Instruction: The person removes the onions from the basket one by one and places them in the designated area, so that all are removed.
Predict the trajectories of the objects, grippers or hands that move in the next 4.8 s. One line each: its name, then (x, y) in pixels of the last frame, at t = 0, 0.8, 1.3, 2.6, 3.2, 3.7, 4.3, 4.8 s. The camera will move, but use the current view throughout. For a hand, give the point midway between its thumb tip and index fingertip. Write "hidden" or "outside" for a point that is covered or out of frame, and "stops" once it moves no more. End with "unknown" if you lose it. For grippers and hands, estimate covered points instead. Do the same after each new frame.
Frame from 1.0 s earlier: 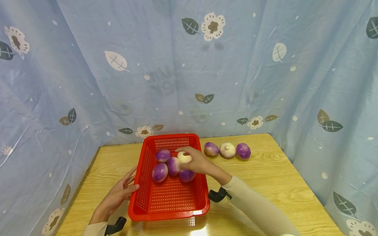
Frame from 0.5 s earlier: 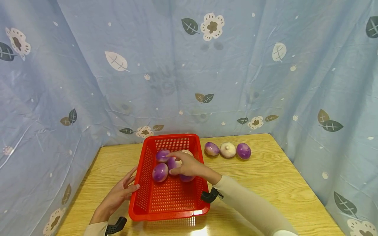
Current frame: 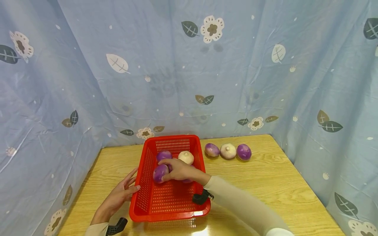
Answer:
purple onion: (161, 174) (158, 174) (158, 176) (154, 178) (154, 174) (161, 171) (172, 166) (182, 160)
right hand: (160, 173) (155, 173) (155, 174) (151, 176) (153, 171) (160, 168) (171, 164) (183, 157)

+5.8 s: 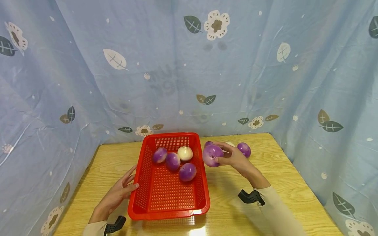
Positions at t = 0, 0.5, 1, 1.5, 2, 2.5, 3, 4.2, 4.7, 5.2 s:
purple onion: (213, 155) (228, 155) (246, 154) (254, 152) (260, 152) stops
right hand: (214, 153) (231, 152) (249, 151) (258, 149) (264, 148) (265, 151) (265, 150) (256, 140) (238, 143) (222, 145)

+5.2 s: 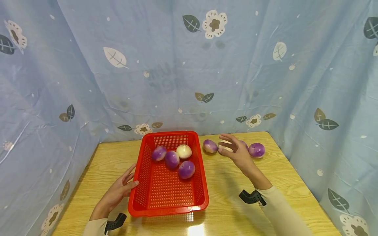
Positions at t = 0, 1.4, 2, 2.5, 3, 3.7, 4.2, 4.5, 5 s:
purple onion: (187, 170) (187, 170) (187, 170) (187, 170) (184, 170) (178, 173) (173, 176) stops
right hand: (221, 142) (185, 157) (178, 165) (175, 168) (176, 171) (174, 177) (168, 180) (166, 180) (167, 177)

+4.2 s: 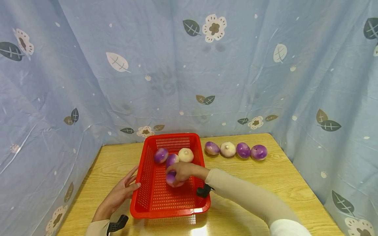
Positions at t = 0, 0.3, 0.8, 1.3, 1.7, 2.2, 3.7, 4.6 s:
purple onion: (175, 178) (173, 178) (173, 176) (176, 171) (185, 164) (198, 157) (215, 160) (214, 162)
right hand: (170, 182) (167, 182) (169, 179) (173, 172) (183, 165) (197, 156) (215, 159) (215, 161)

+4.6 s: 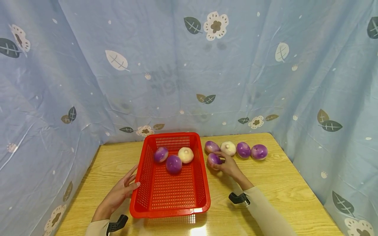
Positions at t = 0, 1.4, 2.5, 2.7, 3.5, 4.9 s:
right hand: (215, 160) (217, 147) (183, 150) (178, 153) (169, 157) (164, 168)

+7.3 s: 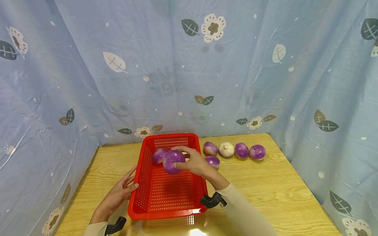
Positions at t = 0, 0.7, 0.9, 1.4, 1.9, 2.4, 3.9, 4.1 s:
purple onion: (174, 162) (189, 156) (193, 155) (202, 154) (212, 155) (221, 157) (229, 163) (228, 162)
right hand: (172, 159) (189, 153) (193, 152) (203, 150) (213, 151) (223, 153) (230, 160) (233, 160)

